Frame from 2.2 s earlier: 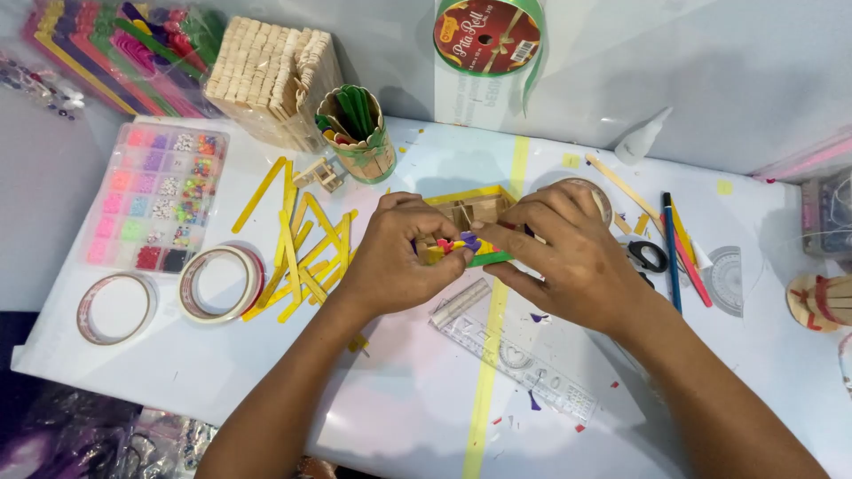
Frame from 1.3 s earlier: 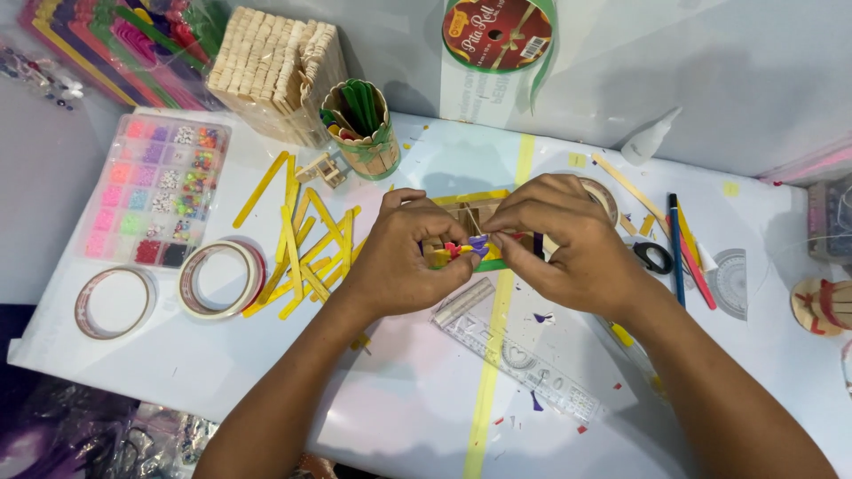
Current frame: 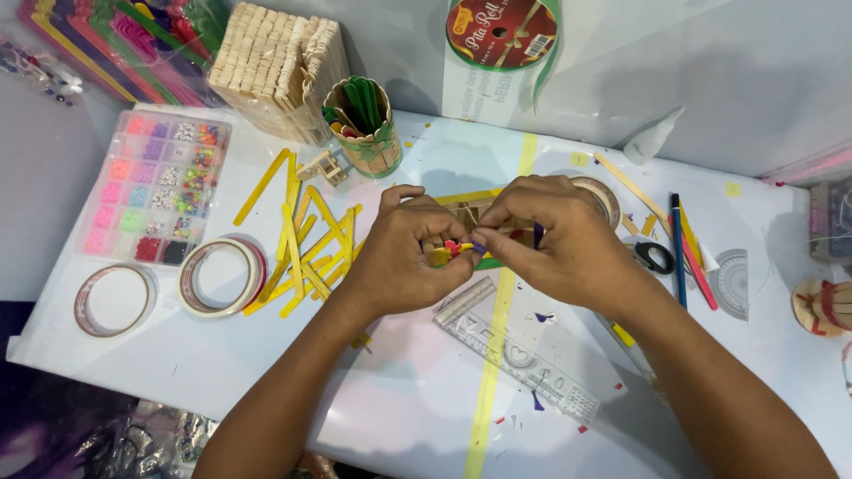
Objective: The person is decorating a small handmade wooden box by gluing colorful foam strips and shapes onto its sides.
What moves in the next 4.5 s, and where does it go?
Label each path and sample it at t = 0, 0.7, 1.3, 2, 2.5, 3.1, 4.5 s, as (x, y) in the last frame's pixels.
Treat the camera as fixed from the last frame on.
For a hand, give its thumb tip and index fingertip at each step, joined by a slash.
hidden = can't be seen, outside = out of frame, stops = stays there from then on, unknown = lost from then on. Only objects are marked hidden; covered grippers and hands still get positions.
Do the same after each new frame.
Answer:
decorated wooden craft-stick box: (474, 229) (479, 226) (482, 226) (499, 203) (499, 201) (502, 195) (515, 198)
left hand: (477, 254)/(465, 256) (471, 254)/(469, 246) (476, 255)/(468, 252) (460, 225)/(447, 151) (456, 230)/(457, 182) (453, 227)/(465, 182) (499, 195)/(511, 130)
right hand: (476, 236)/(489, 242) (497, 259)/(494, 225) (494, 258)/(497, 236) (513, 241)/(521, 203) (530, 244)/(535, 163) (552, 220)/(550, 171) (553, 220)/(551, 171)

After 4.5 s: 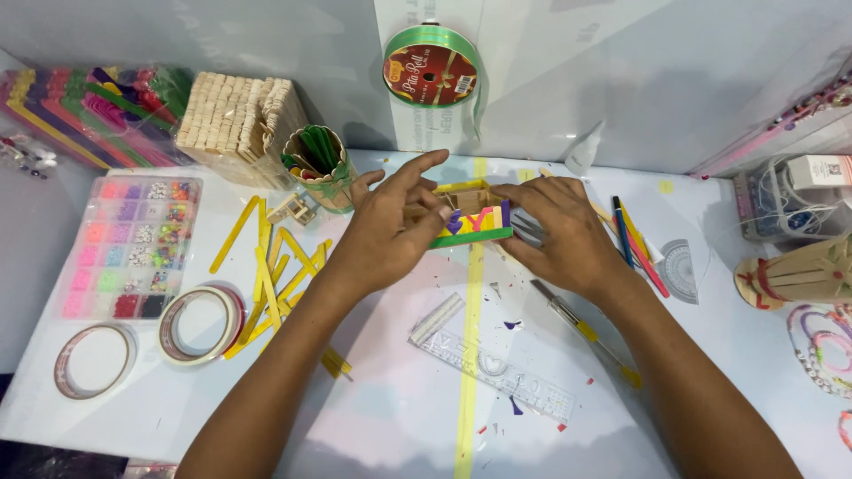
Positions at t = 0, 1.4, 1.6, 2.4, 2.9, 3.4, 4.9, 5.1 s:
decorated wooden craft-stick box: (462, 216) (466, 175) (463, 170) (447, 208) (438, 229) (429, 228) (429, 218) (428, 218)
left hand: (445, 215)/(448, 157) (407, 244)/(366, 162) (409, 249)/(365, 166) (431, 259)/(383, 164) (441, 272)/(423, 192) (425, 257)/(419, 200) (430, 269)/(445, 224) (428, 268)/(445, 225)
right hand: (501, 231)/(490, 189) (519, 201)/(526, 139) (515, 193)/(522, 129) (495, 223)/(489, 175) (485, 233)/(473, 186) (484, 237)/(464, 194) (501, 233)/(493, 218) (507, 228)/(499, 213)

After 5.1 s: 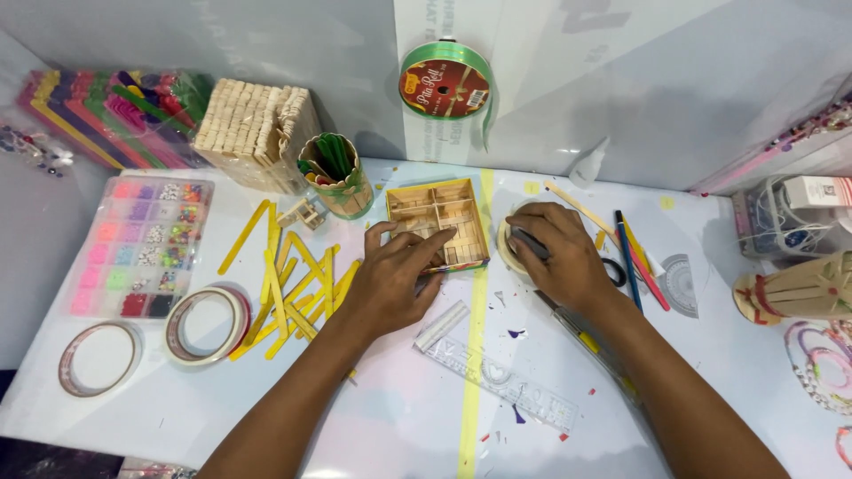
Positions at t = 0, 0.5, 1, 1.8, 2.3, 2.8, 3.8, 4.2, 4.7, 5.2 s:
decorated wooden craft-stick box: (437, 226) (436, 227) (449, 243) (460, 230) (448, 226) (457, 232) (462, 240) (456, 240) (467, 240) (467, 242)
left hand: (435, 276)/(453, 233) (437, 271)/(440, 212) (450, 283)/(451, 213) (426, 263)/(415, 210) (409, 258)/(402, 210) (416, 261)/(413, 214) (432, 268)/(428, 219) (425, 266)/(425, 218) (437, 270)/(432, 226) (446, 273)/(447, 235)
right hand: (514, 238)/(506, 223) (525, 229)/(521, 212) (486, 270)/(480, 225) (503, 253)/(512, 198) (530, 245)/(530, 224) (514, 247)/(517, 196) (496, 254)/(503, 212) stops

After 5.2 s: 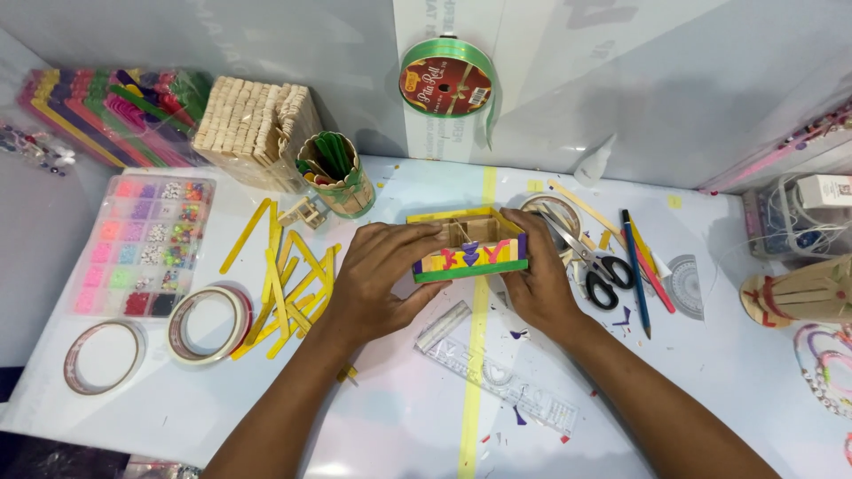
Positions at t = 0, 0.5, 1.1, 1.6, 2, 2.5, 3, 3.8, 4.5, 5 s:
left hand: (445, 277)/(445, 239) (444, 274)/(439, 231) (437, 270)/(412, 202) (431, 272)/(420, 214) (433, 271)/(421, 216) (421, 266)/(417, 210) (447, 282)/(432, 226) (432, 260)/(444, 200) (455, 263)/(486, 204) (457, 245)/(485, 206)

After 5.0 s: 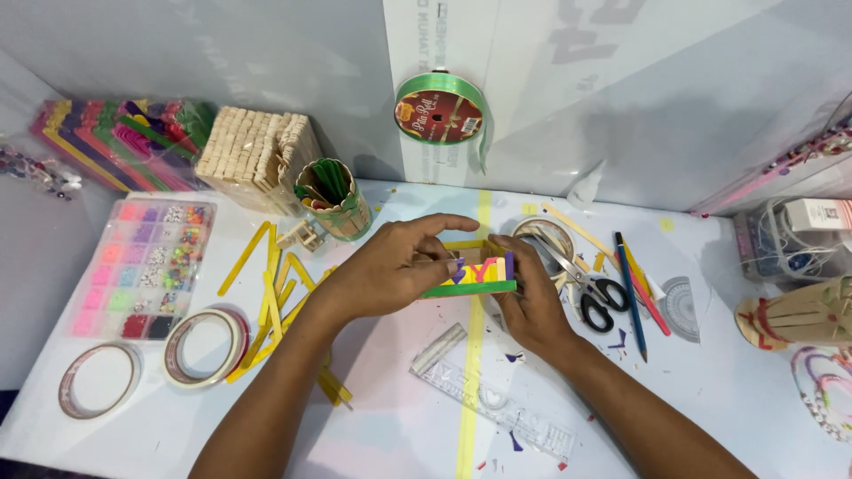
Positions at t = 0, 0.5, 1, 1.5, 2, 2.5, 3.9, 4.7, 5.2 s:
left hand: (450, 269)/(477, 231) (445, 292)/(475, 232) (448, 288)/(468, 219) (451, 294)/(470, 220) (445, 293)/(465, 219) (437, 301)/(468, 221) (433, 294)/(448, 248) stops
right hand: (490, 281)/(497, 241) (489, 280)/(498, 240) (503, 261)/(502, 242) (468, 269)/(473, 256) (497, 253)/(494, 239) (497, 274)/(488, 240) (487, 242)/(478, 245) (495, 268)/(494, 249) (492, 254)/(487, 251)

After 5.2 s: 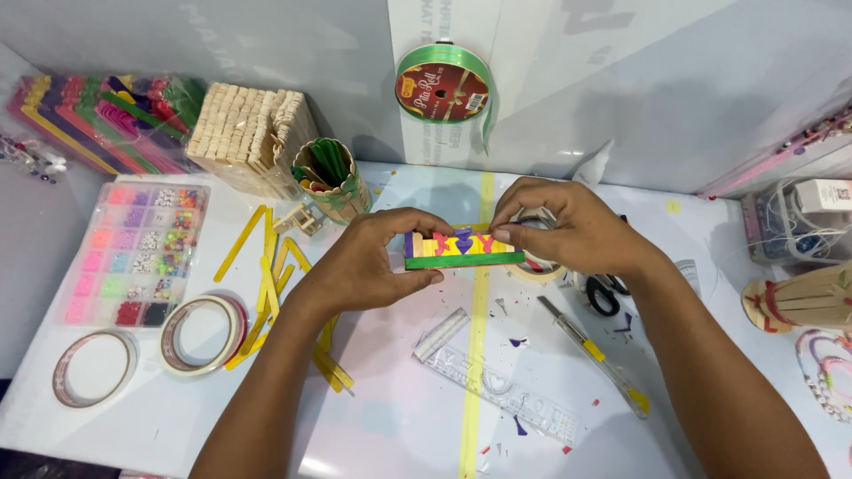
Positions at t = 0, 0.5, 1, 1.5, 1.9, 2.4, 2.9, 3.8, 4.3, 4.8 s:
decorated wooden craft-stick box: (463, 247) (463, 240) (463, 236) (462, 232) (461, 232) (461, 229) (463, 226) (467, 235) (466, 236) (458, 241)
left hand: (436, 278)/(452, 232) (435, 274)/(446, 220) (438, 270)/(441, 222) (432, 266)/(435, 218) (430, 264)/(431, 219) (430, 262)/(434, 216) (431, 259)/(437, 212) (444, 247)/(439, 252) (428, 232)/(431, 252) (438, 242)/(427, 253)
right hand: (499, 236)/(493, 233) (499, 266)/(496, 217) (500, 263)/(493, 213) (500, 255)/(496, 206) (506, 259)/(500, 204) (503, 250)/(502, 206) (504, 245)/(503, 204) (512, 246)/(504, 210) (508, 249)/(504, 213) (499, 257)/(493, 219)

